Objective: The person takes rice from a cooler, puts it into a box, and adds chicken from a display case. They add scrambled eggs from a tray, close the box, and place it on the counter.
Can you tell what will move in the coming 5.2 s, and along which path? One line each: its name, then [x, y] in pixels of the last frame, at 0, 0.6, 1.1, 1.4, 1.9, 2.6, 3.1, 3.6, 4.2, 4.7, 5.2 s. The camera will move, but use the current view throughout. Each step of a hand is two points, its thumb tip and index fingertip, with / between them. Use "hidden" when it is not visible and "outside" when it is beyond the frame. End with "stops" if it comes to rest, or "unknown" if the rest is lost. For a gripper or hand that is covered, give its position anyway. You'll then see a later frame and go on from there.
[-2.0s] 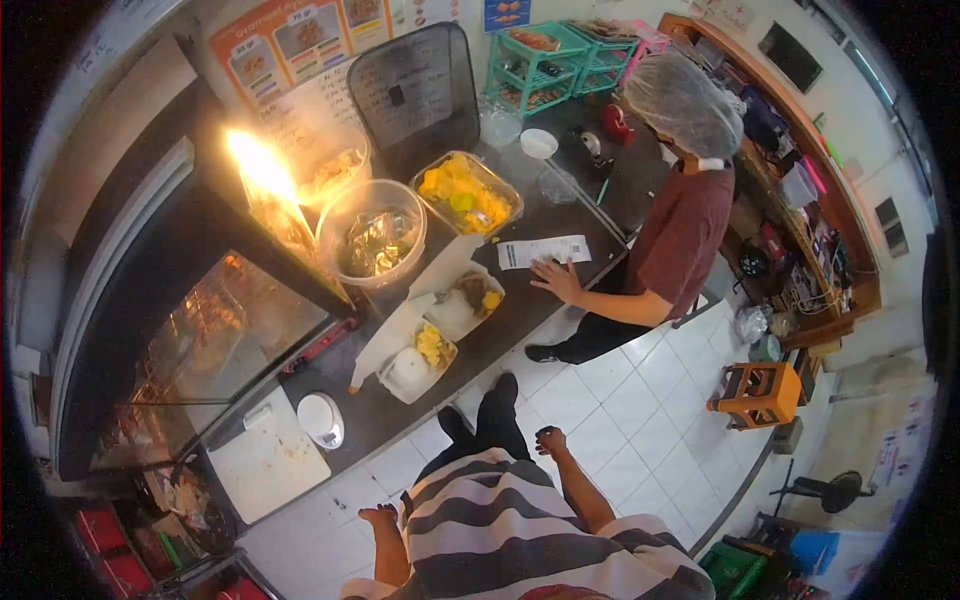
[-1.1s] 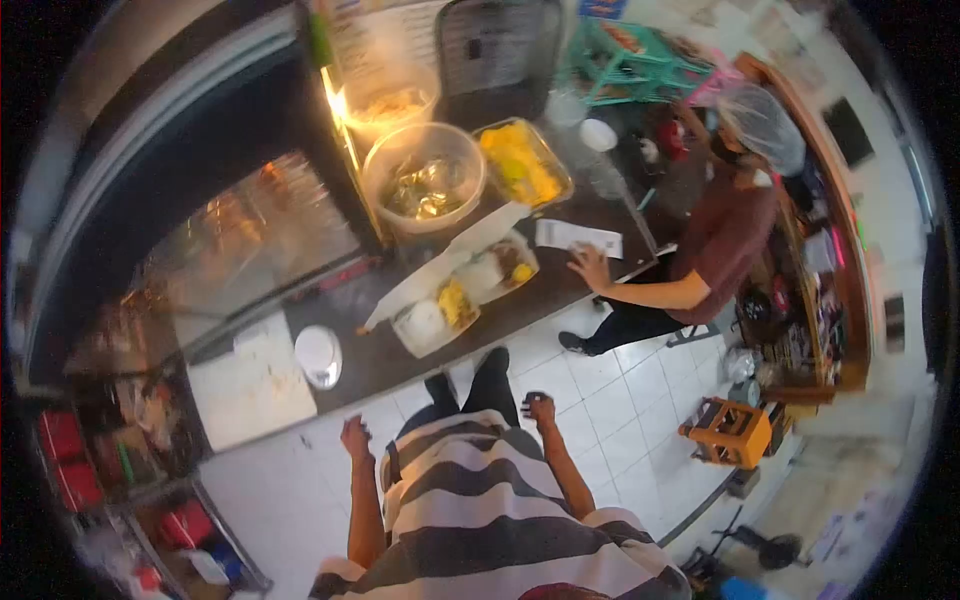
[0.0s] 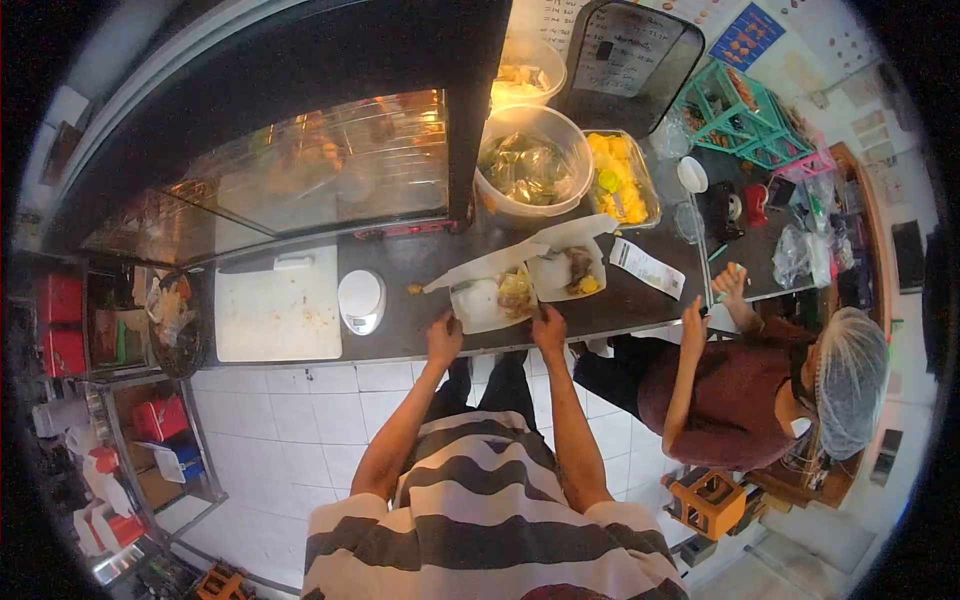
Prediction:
printed paper takeaway box: [492, 295] [462, 316] [461, 324] [461, 324] [464, 326] [459, 326] [462, 325] [461, 324] [458, 319] [454, 288] [455, 292]
left hand: [460, 323]/[456, 312] [402, 299]/[393, 283] [418, 324]/[416, 319] [420, 328]/[420, 321] [432, 319]/[430, 323] [444, 322]/[440, 296] [439, 345]/[446, 298] [439, 345]/[449, 318] [438, 343]/[459, 326] [518, 303]/[514, 286] [531, 274]/[525, 290]
right hand: [535, 314]/[538, 308] [521, 296]/[531, 280] [514, 331]/[516, 323] [505, 334]/[509, 325] [498, 322]/[506, 317] [480, 327]/[481, 301] [489, 350]/[474, 315] [486, 349]/[484, 329] [501, 350]/[495, 333] [598, 273]/[602, 270] [605, 269]/[599, 276]

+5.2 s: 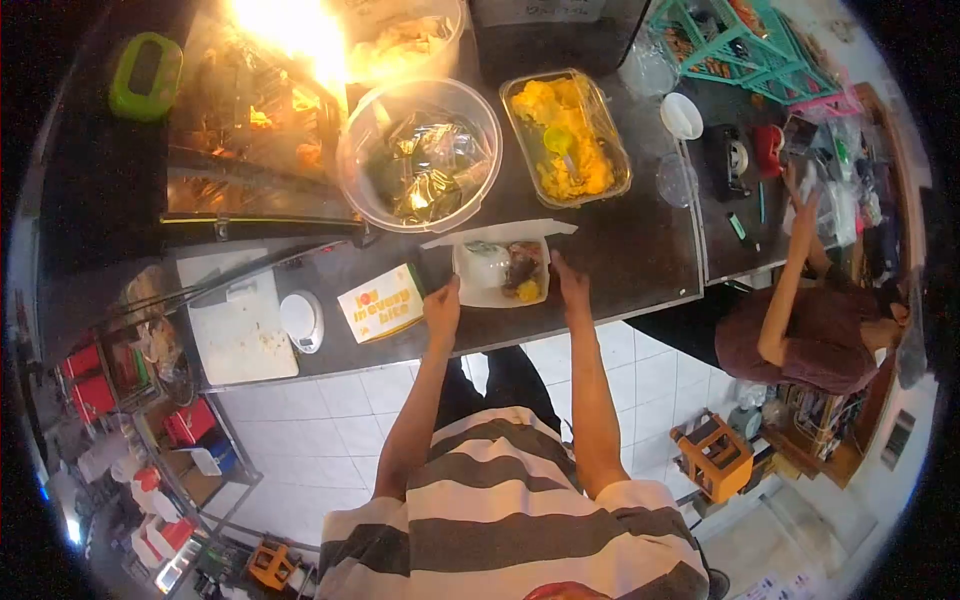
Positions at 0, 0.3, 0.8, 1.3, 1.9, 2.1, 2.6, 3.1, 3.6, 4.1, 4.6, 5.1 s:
printed paper takeaway box: [501, 270] [513, 277] [519, 274] [520, 280] [519, 279] [518, 278] [518, 278] [531, 268] [605, 235] [666, 211] [642, 211] [588, 237]
left hand: [455, 280]/[456, 295] [468, 287]/[471, 301] [457, 292]/[454, 282] [475, 293]/[472, 287] [486, 276]/[471, 259] [505, 304]/[496, 257] [493, 318]/[505, 273] [481, 307]/[493, 291] [522, 298]/[534, 286] [561, 285]/[569, 275] [566, 284]/[575, 275] [571, 280]/[575, 270]
right hand: [553, 259]/[549, 265] [557, 267]/[562, 264] [584, 274]/[578, 257] [568, 287]/[567, 267] [546, 267]/[554, 249] [531, 295]/[525, 257] [546, 313]/[528, 287] [551, 310]/[546, 286] [746, 200]/[752, 202] [758, 189]/[754, 189] [738, 216]/[738, 217] [593, 270]/[595, 277]

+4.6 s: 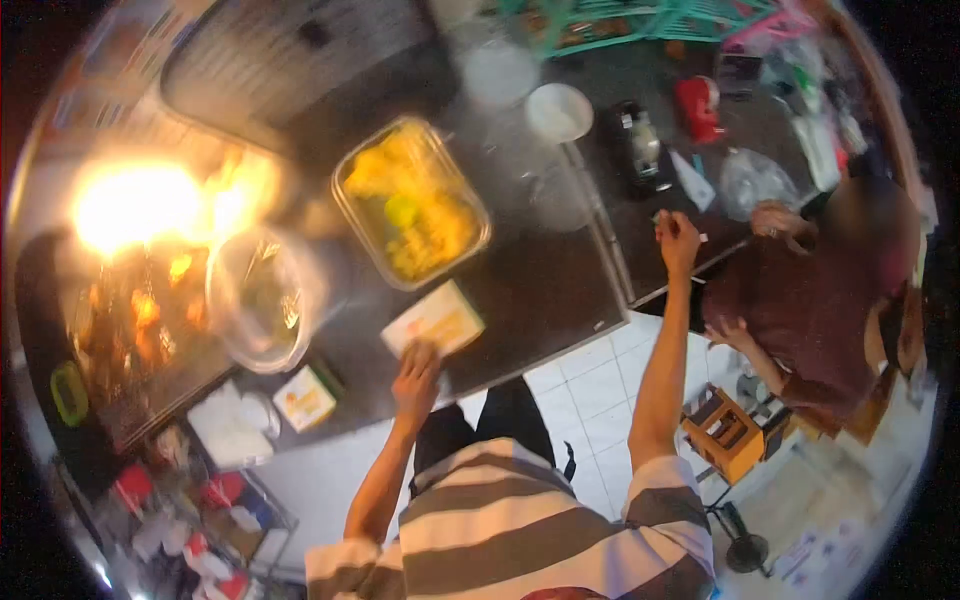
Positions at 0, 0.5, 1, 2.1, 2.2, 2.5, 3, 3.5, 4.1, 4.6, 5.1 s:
printed paper takeaway box: [306, 397] [306, 397] [306, 397] [463, 347] [472, 337] [483, 323] [488, 314] [509, 294] [516, 297] [492, 381] hidden
printed paper takeaway box: [434, 324] [432, 327] [508, 307] [769, 221] [769, 221] [769, 221] [769, 221] [769, 221] [769, 221] hidden hidden
left hand: [436, 367]/[440, 358] [437, 363]/[438, 354] [499, 364]/[498, 345] [464, 384]/[452, 353] [477, 375]/[466, 342] [490, 361]/[479, 327] [498, 346]/[482, 314] [519, 336]/[495, 298] [519, 340]/[497, 295] [481, 425]/[452, 390] [272, 526]/[265, 523]
right hand: [653, 222]/[655, 222] [466, 343]/[472, 347] [493, 355]/[499, 341] [658, 169]/[674, 176] [654, 167]/[666, 182] [663, 166]/[660, 173] [669, 209]/[673, 213] [521, 315]/[530, 317] [542, 323]/[541, 319] [615, 309]/[576, 270] [277, 431]/[280, 421]

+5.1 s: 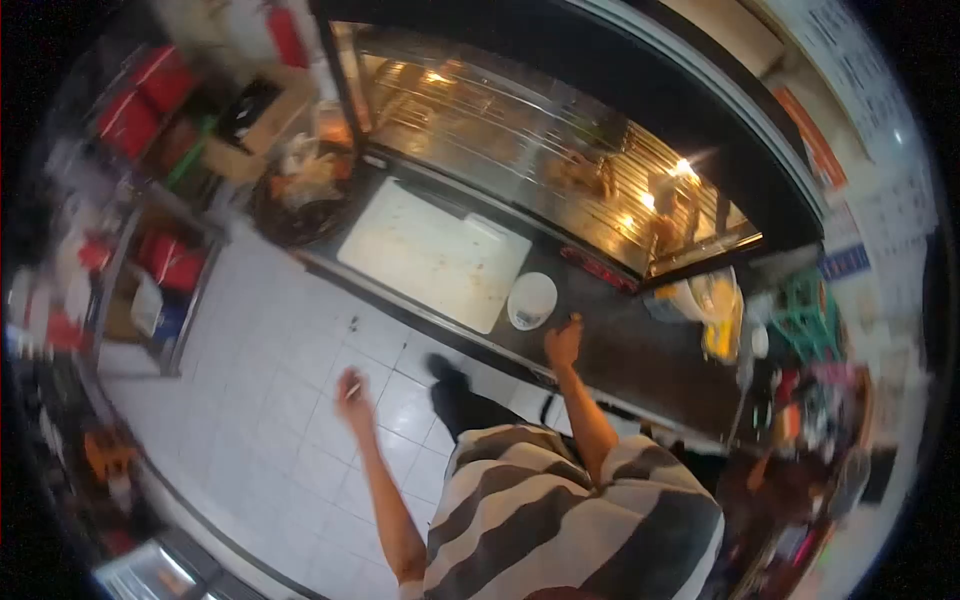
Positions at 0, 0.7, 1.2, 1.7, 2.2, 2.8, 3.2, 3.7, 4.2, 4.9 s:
red and white paper takeaway box: hidden [75, 260] [75, 260] [76, 263] [97, 255] [90, 261] [67, 258] [61, 277] [69, 262] [196, 259]
small fried food scrap: [574, 318] [147, 244] hidden hidden hidden hidden hidden hidden hidden hidden
left hand: [364, 386]/[352, 374] [224, 419]/[229, 419] [109, 325]/[110, 327] [73, 342]/[73, 347] [48, 314]/[48, 312] [61, 288]/[62, 286] [46, 265]/[33, 266] [41, 288]/[37, 292] [45, 285]/[42, 273] [109, 256]/[136, 203]
right hand: [558, 329]/[574, 327] [121, 214]/[126, 222] [48, 238]/[50, 242] [55, 271]/[57, 268] [79, 266]/[80, 264] [62, 264]/[65, 263] [37, 260]/[40, 262] [52, 227]/[53, 226] [47, 229]/[53, 221] [167, 273]/[178, 265]

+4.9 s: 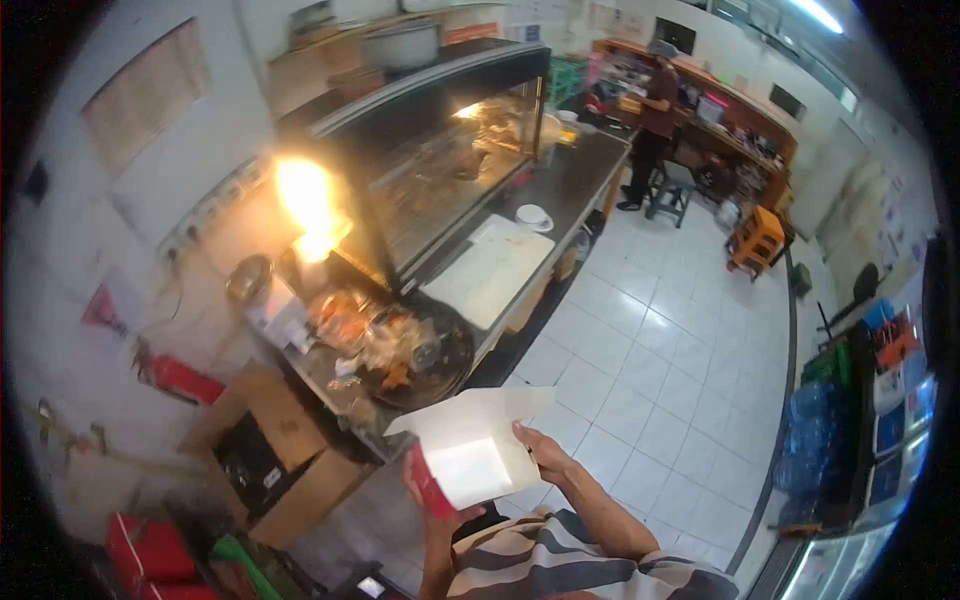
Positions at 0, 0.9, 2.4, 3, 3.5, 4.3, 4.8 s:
red and white paper takeaway box: [473, 454] [558, 179] hidden hidden hidden hidden hidden
red cooler lid: [124, 555] [124, 555] [124, 555] [124, 555] [117, 551] hidden [103, 549]
white rice ball: hidden hidden hidden hidden hidden [130, 544] [106, 503]
left hand: [492, 508]/[419, 452] [435, 312]/[429, 305] [325, 479]/[315, 477] [133, 551]/[123, 553] [131, 579]/[118, 559] unknown
right hand: [516, 424]/[498, 431] [578, 178]/[580, 177] [320, 457]/[319, 464] [152, 493]/[160, 486] [142, 482]/[149, 477] [130, 549]/[133, 548] [104, 508]/[105, 500]

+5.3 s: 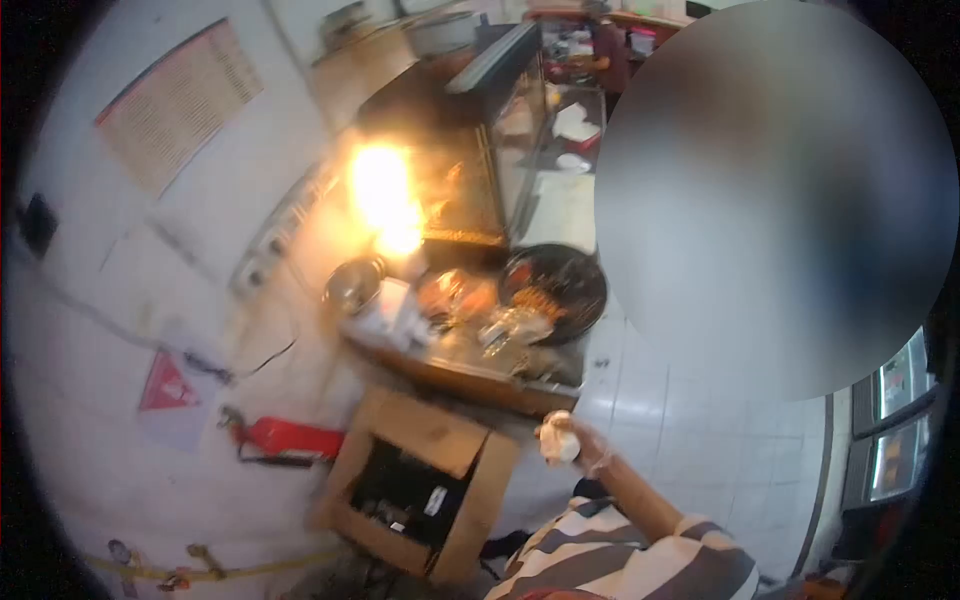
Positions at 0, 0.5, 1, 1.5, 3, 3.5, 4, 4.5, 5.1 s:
white rice ball: [559, 441] [717, 293] [648, 159] [578, 145] hidden hidden hidden hidden hidden
piece of chicken: hidden hidden hidden hidden [544, 131] [574, 152] [574, 153] [573, 125] [574, 135]
left hand: [332, 584]/[304, 569] [657, 282]/[650, 272] [621, 153]/[615, 150] [586, 113]/[580, 113] [546, 99]/[528, 89] [558, 89]/[539, 77] [567, 97]/[552, 85] [597, 129]/[585, 132] [615, 131]/[613, 135]
right hand: [580, 409]/[569, 412] [725, 277]/[716, 281] [643, 157]/[646, 158] [578, 151]/[571, 143] [566, 93]/[564, 96] [589, 124]/[586, 123] [582, 127]/[576, 123] [583, 101]/[577, 97] [657, 135]/[659, 137]

